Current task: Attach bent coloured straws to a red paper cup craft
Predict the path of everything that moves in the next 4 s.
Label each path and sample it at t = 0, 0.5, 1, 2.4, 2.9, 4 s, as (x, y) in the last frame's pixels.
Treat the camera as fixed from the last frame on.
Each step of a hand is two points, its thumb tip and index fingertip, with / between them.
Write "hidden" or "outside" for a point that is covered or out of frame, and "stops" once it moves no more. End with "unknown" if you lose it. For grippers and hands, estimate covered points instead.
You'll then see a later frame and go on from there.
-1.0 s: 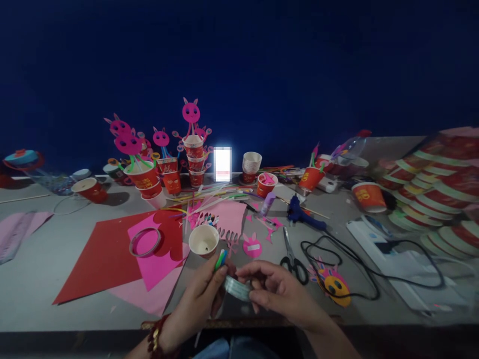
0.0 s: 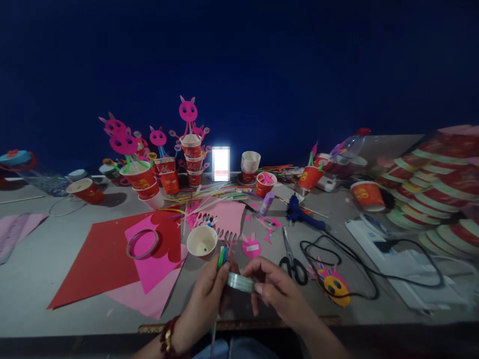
bundle of coloured straws: (220, 271) (220, 271) (221, 298) (227, 302) (227, 302) (226, 298)
left hand: (232, 265)/(235, 273) (230, 263)/(232, 270) (231, 260)/(233, 268) (235, 260)/(238, 268) (235, 260)/(238, 270) (238, 257)/(240, 268)
right hand: (251, 286)/(245, 280) (240, 285)/(237, 278) (241, 297)/(236, 283) (252, 297)/(244, 290) (255, 295)/(244, 292) (255, 302)/(241, 279)

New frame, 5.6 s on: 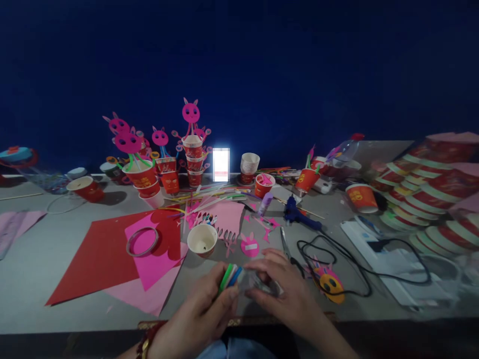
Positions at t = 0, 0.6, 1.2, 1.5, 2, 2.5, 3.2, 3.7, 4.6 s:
bundle of coloured straws: (227, 282) (214, 300) (224, 292) (224, 292) (225, 291) (225, 291) (233, 276) (236, 281) (220, 297)
roll of clear tape: (263, 284) (271, 276) (265, 270) (265, 269) (265, 268) (263, 269) (258, 271) (256, 282) (249, 285)
left hand: (234, 285)/(233, 284) (237, 269)/(241, 278) (241, 271)/(246, 277) (242, 269)/(245, 281) (242, 272)/(246, 283) (241, 270)/(250, 278) (241, 276)/(245, 291) (245, 283)/(251, 298) (236, 277)/(236, 297)
right hand: (249, 289)/(248, 271) (267, 280)/(269, 289) (244, 266)/(248, 277) (244, 265)/(248, 276) (244, 264)/(249, 274) (244, 264)/(250, 272) (252, 278)/(238, 279) (244, 285)/(236, 278) (277, 262)/(294, 287)

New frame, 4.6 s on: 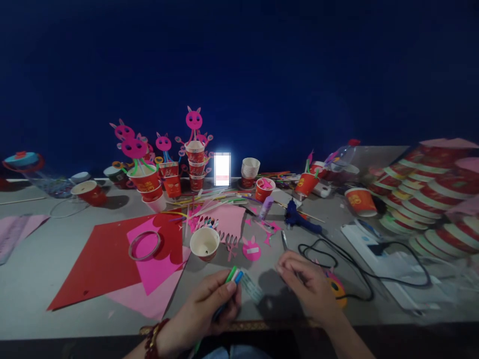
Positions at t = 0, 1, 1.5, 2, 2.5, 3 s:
bundle of coloured straws: (223, 300) (242, 309) (247, 315) (250, 326) (247, 326) (229, 331)
roll of clear tape: (251, 287) (253, 286) (249, 286) (247, 293) (245, 295) (243, 288)
left hand: (239, 280)/(238, 301) (251, 315)/(249, 340) (256, 320)/(250, 352) (261, 333)/outside (261, 330)/outside (255, 316)/(252, 351)
right hand: (278, 264)/(295, 289) (254, 281)/(244, 269) (249, 278)/(237, 271) (245, 283)/(234, 278) (244, 284)/(230, 281) (240, 280)/(227, 275)

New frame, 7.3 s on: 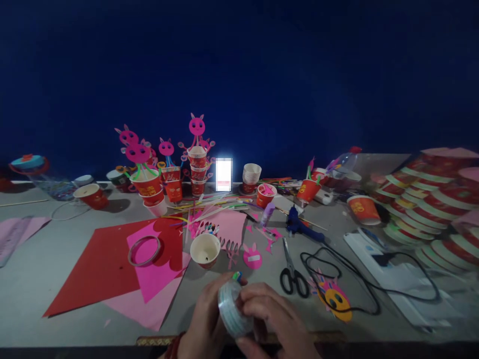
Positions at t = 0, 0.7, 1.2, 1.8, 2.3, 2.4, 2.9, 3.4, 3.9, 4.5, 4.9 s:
bundle of coloured straws: (235, 278) (232, 295) (229, 304) (221, 317) (234, 319) (237, 321) (245, 313) (230, 330) (245, 310) (239, 279) (235, 288)
roll of clear tape: (234, 309) (258, 310) (259, 304) (255, 292) (254, 284) (251, 281) (243, 279) (241, 283) (240, 286) (242, 309) (248, 316)
left hand: (232, 308)/(234, 282) (236, 308)/(234, 286) (232, 287)/(234, 292) (235, 277)/(234, 281) (238, 305)/(237, 302) (243, 308)/(239, 302) (249, 312)/(232, 304) (250, 314)/(252, 299) (253, 308)/(252, 318) (235, 291)/(238, 290) (232, 292)/(240, 293)
right hand: (238, 337)/(239, 320) (264, 326)/(266, 318) (272, 315)/(269, 308) (261, 310)/(258, 299) (260, 299)/(256, 290) (259, 297)/(253, 288) (254, 293)/(246, 281) (255, 300)/(243, 288) (249, 307)/(241, 293) (256, 326)/(241, 313) (256, 322)/(251, 320)

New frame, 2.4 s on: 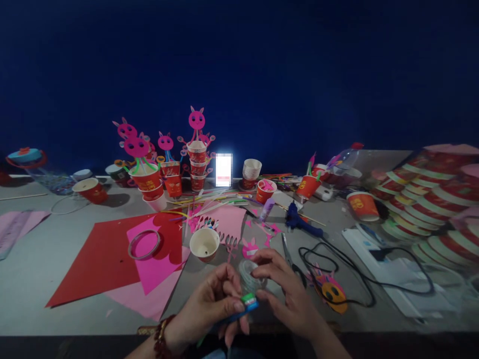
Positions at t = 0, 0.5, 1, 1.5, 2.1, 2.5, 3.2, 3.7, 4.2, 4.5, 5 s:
bundle of coloured straws: (236, 312) (244, 305) (228, 320) (244, 302) (238, 273) (234, 281) (227, 305) (226, 309) (223, 311) (221, 308) (234, 301)
roll of clear tape: (250, 274) (242, 273) (240, 277) (238, 279) (241, 301) (247, 307) (254, 303) (252, 301) (255, 293) (252, 298) (257, 330)
left hand: (241, 300)/(237, 294) (248, 304)/(231, 296) (249, 306)/(250, 292) (251, 301)/(250, 309) (234, 284)/(237, 283) (231, 284)/(238, 286) (233, 285)/(235, 283) (231, 278)/(232, 288) (235, 279)/(233, 280) (234, 278)/(230, 285) (247, 306)/(239, 282)
right hand: (258, 290)/(252, 281) (253, 286)/(245, 275) (253, 293)/(242, 281) (247, 299)/(240, 286) (254, 317)/(240, 305) (254, 314)/(249, 312) (269, 309)/(259, 304) (264, 323)/(254, 298) (264, 310)/(257, 290) (258, 316)/(252, 290) (241, 297)/(250, 306)

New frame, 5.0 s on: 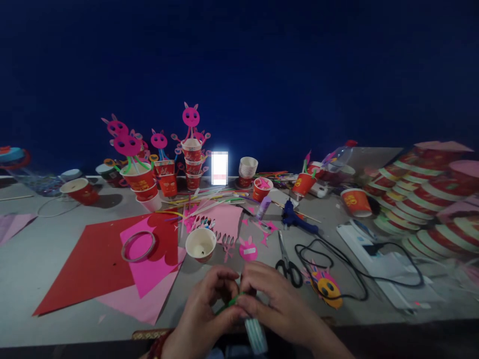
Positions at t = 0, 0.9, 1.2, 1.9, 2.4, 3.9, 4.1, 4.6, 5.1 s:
bundle of coloured straws: (231, 302) (221, 303) (227, 302) (229, 281) (223, 306) (232, 304) (233, 305) (232, 305) (236, 309)
roll of clear tape: (254, 332) (250, 323) (250, 326) (246, 286) (243, 281) (246, 257) (247, 256) (245, 254) (261, 274)
black-handled scissors: (285, 260) (285, 260) (285, 260) (285, 260) (285, 260) hidden hidden (250, 309) (278, 278)
left hand: (244, 307)/(236, 282) (235, 300)/(233, 307) (239, 302)/(236, 316) (232, 281)/(233, 285) (233, 277)/(232, 285) (233, 258)/(240, 253) (232, 258)/(239, 251) (230, 257)/(238, 251) (240, 266)/(251, 270)
right hand: (238, 299)/(248, 307) (236, 287)/(245, 294) (236, 295)/(244, 301) (249, 299)/(247, 287) (275, 282)/(275, 275) unknown

